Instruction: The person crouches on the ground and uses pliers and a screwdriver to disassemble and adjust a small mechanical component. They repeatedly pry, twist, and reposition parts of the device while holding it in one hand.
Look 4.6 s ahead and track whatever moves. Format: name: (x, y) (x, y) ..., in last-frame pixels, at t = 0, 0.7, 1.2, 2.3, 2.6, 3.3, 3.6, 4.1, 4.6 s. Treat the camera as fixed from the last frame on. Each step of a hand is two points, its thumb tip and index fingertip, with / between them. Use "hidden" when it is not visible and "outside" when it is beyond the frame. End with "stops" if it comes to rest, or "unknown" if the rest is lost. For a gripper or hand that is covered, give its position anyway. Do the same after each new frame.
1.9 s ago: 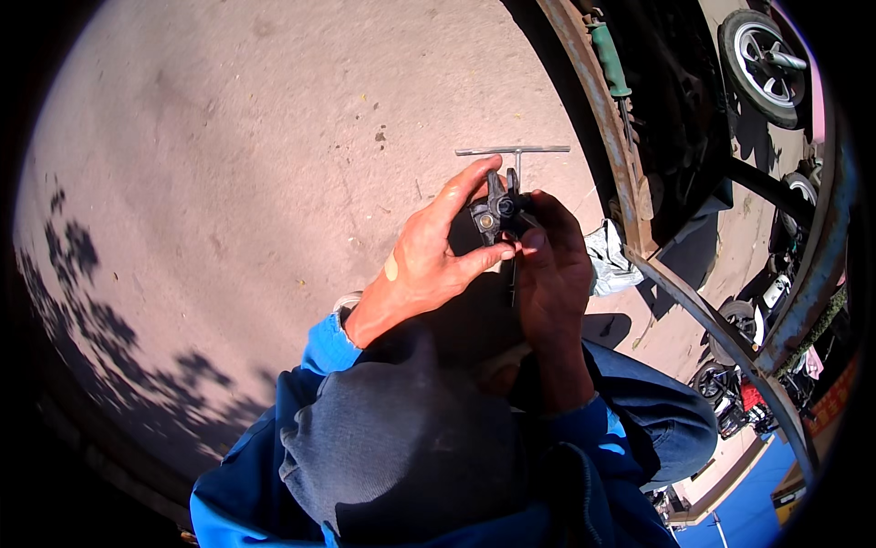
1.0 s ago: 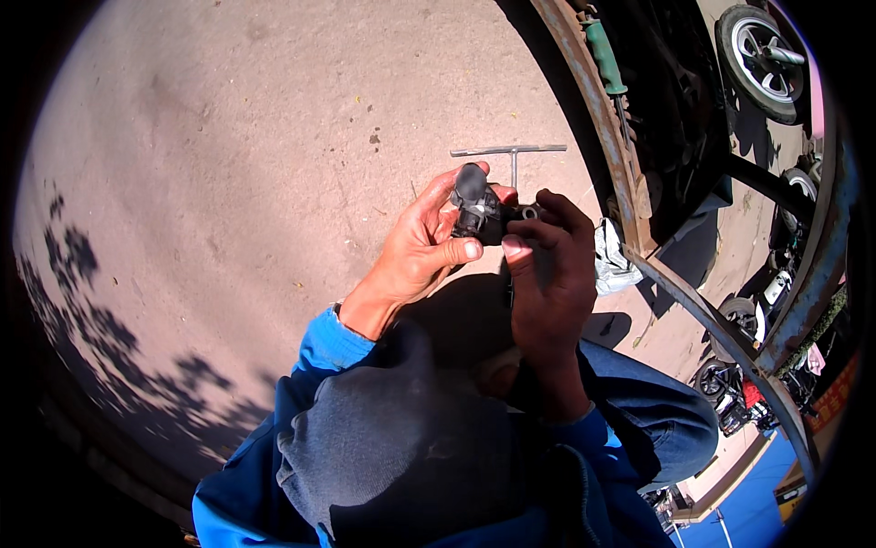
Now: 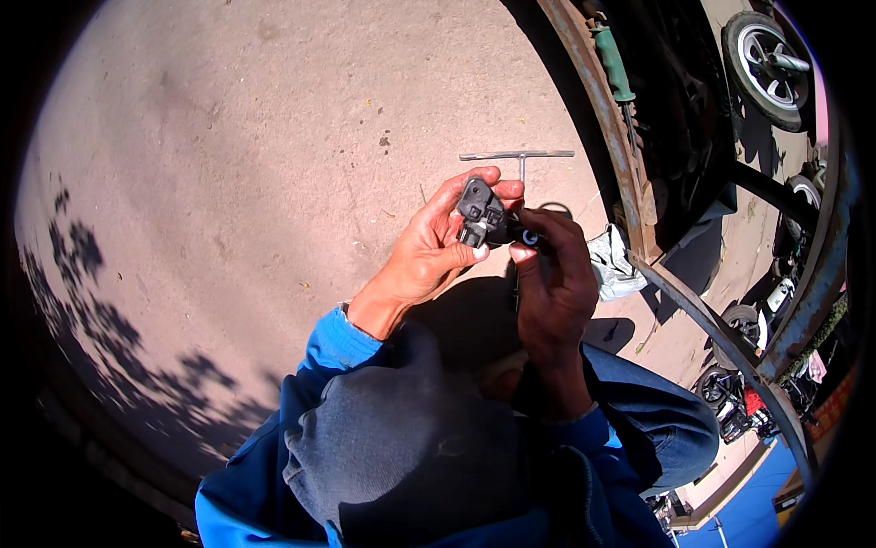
black brake lever housing: (487, 216) (514, 219) (514, 217) (525, 229) (528, 233) (505, 229) (509, 229) (507, 238) (505, 241)
left hand: (493, 254)/(493, 165) (495, 265)/(493, 167) (493, 225)/(496, 183) (506, 248)/(496, 209) (505, 254)/(503, 225) (504, 256)/(505, 212) (498, 257)/(505, 212) (489, 261)/(498, 221) (504, 273)/(507, 220)
right hand: (520, 246)/(528, 216) (549, 234)/(543, 211) (555, 228)/(533, 221) (558, 231)/(522, 219) (565, 226)/(518, 214) (524, 256)/(528, 210) (525, 258)/(530, 212) (515, 259)/(522, 221) (513, 260)/(517, 211)

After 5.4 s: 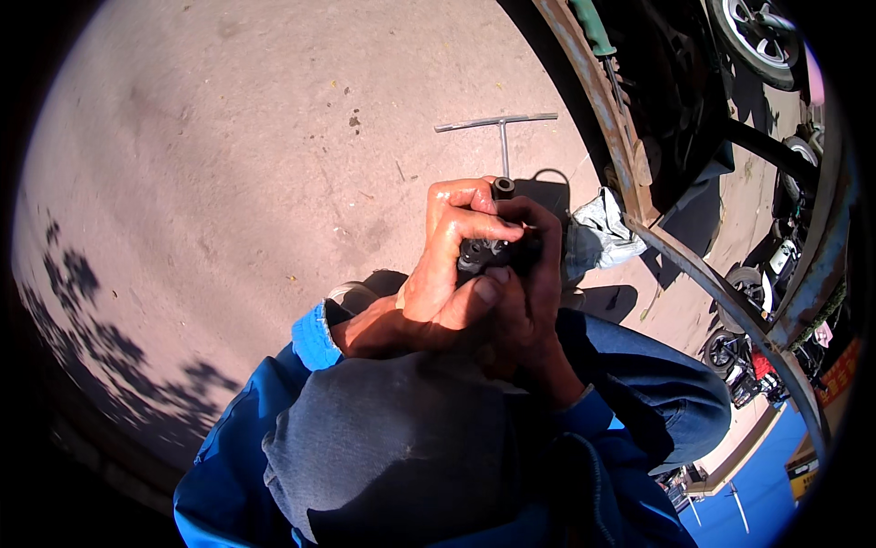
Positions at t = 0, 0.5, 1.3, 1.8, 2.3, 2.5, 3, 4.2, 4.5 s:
black brake lever housing: (493, 244) (489, 231) (499, 233) (492, 228) (483, 233) (479, 239) (489, 237) (472, 205) (468, 201)
left hand: (501, 294)/(511, 230) (527, 296)/(502, 203) (522, 281)/(505, 205) (522, 292)/(505, 198) (499, 300)/(501, 209) (495, 300)/(498, 224) (514, 286)/(506, 219) (445, 188)/(487, 181) (443, 179)/(486, 180)
right hand: (495, 270)/(509, 201) (493, 250)/(497, 190) (500, 243)/(492, 203) (496, 245)/(495, 190) (471, 260)/(497, 196) (464, 266)/(496, 203) (496, 247)/(494, 198) (488, 226)/(489, 195) (484, 224)/(485, 200)

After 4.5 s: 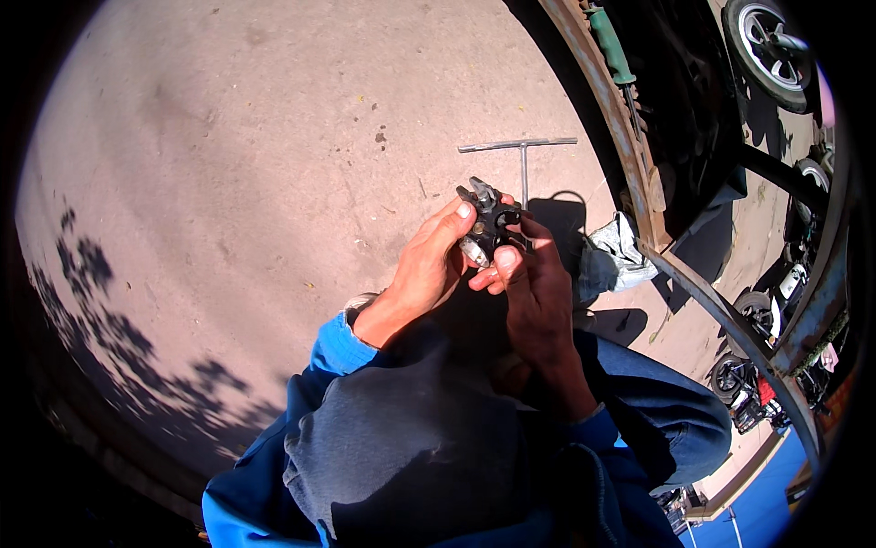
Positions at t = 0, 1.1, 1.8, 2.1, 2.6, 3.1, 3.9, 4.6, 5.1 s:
black brake lever housing: (489, 222) (460, 203) hidden hidden hidden hidden (708, 490) hidden hidden
left hand: (466, 199)/(506, 202) (478, 236)/(464, 189) unknown
right hand: (502, 245)/(504, 222) (531, 280)/(545, 275) unknown

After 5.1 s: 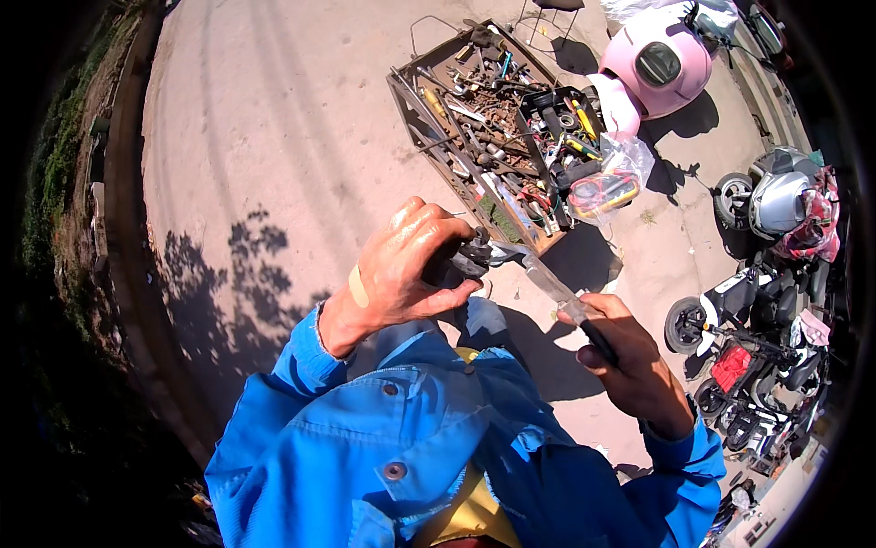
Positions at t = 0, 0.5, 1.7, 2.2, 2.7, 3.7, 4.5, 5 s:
black brake lever housing: (465, 258) (455, 279) (463, 307) (462, 302) (465, 304) (468, 294) (447, 295) (436, 271)
dark-handled combination pliers: (564, 297) (540, 318) (530, 334) (532, 328) (537, 324) (545, 314) (530, 316) (534, 270)
left hand: (469, 282)/(468, 233) (445, 293)/(455, 250) (444, 309)/(469, 270) (449, 314)/(477, 269) (447, 317)/(477, 271) (454, 308)/(477, 263) (437, 303)/(457, 267) (426, 282)/(455, 261)
right hand: (578, 361)/(570, 321) (566, 372)/(555, 323) (555, 365)/(543, 359) (571, 364)/(557, 359) (571, 360)/(563, 348) (587, 346)/(570, 336) (565, 351)/(554, 335) (613, 288)/(586, 258)

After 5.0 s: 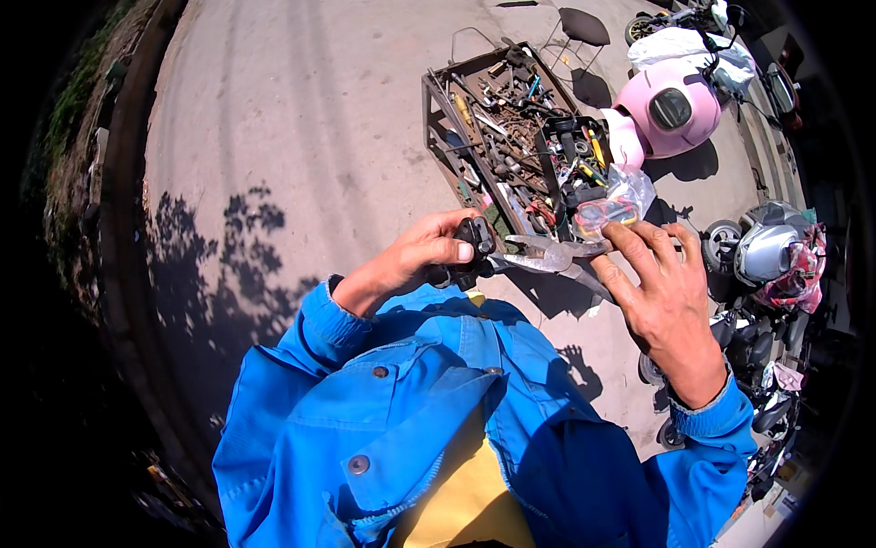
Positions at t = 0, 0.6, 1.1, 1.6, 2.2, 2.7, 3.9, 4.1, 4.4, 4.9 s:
black brake lever housing: (472, 251) (478, 247) (477, 236) (449, 196) (433, 136) (422, 121) (457, 130) (454, 142) (432, 161) (397, 187)
dark-handled combination pliers: (564, 258) (560, 245) (555, 230) (582, 194) (551, 186) (523, 168) (541, 197) (542, 211) (539, 241) (540, 215)
left hand: (468, 257)/(486, 246) (482, 247)/(498, 238) (474, 234)/(492, 226) (441, 173)/(482, 189) (417, 108)/(461, 117) (407, 97)/(451, 93) (431, 99)/(476, 102) (438, 112)/(467, 120) (425, 140)/(445, 141) (378, 162)/(401, 169)
right hand: (623, 283)/(607, 253) (622, 258)/(616, 234) (622, 234)/(614, 210) (591, 249)/(586, 222) (526, 236)/(517, 227) (489, 226)/(487, 216) (516, 252)/(506, 240) (518, 259)/(514, 250) (526, 270)/(536, 261) (532, 242)/(541, 227)

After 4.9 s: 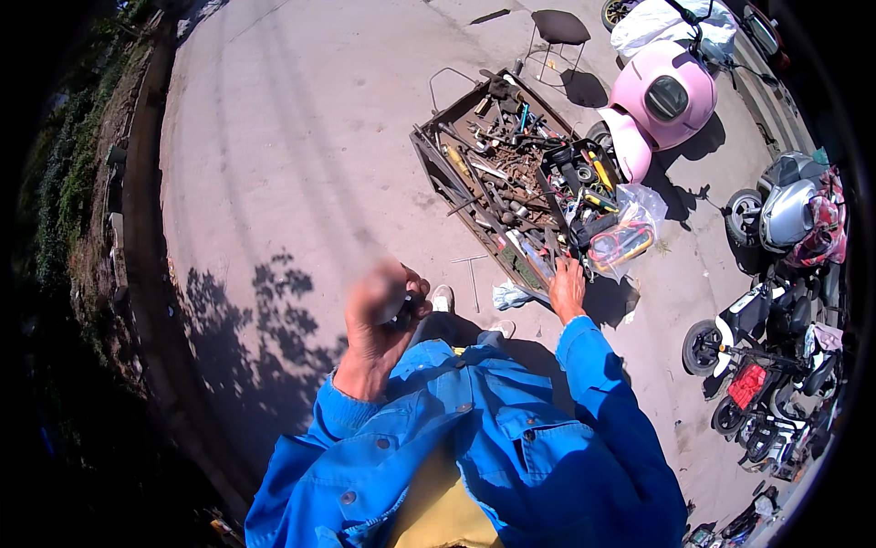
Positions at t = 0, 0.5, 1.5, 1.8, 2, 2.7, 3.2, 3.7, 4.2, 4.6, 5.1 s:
black brake lever housing: (397, 301) (380, 299) (325, 183) (331, 173) (381, 158) (574, 220) (548, 193) (537, 189) stops
rusty T-handle socket wrench: (461, 182) (461, 182) (447, 186) (446, 196) (569, 218) (614, 407) (590, 308) (580, 304) (576, 296) (618, 364) (607, 334)
left hand: (373, 284)/(398, 278) (351, 285)/(381, 273) (317, 165)/(340, 174) (333, 180)/(346, 168) (409, 182)/(405, 153) (581, 255)/(586, 221) (560, 231)/(567, 199) (551, 224)/(557, 193) stops
right hand: (552, 278)/(559, 262) (481, 253)/(485, 242) (465, 199)/(453, 190) (487, 195)/(468, 193) (588, 194)/(577, 185) (552, 447)/(580, 425) (551, 413)/(586, 385) (546, 409)/(572, 380) (547, 400)/(578, 376) (552, 402)/(585, 381) (543, 401)/(578, 375)

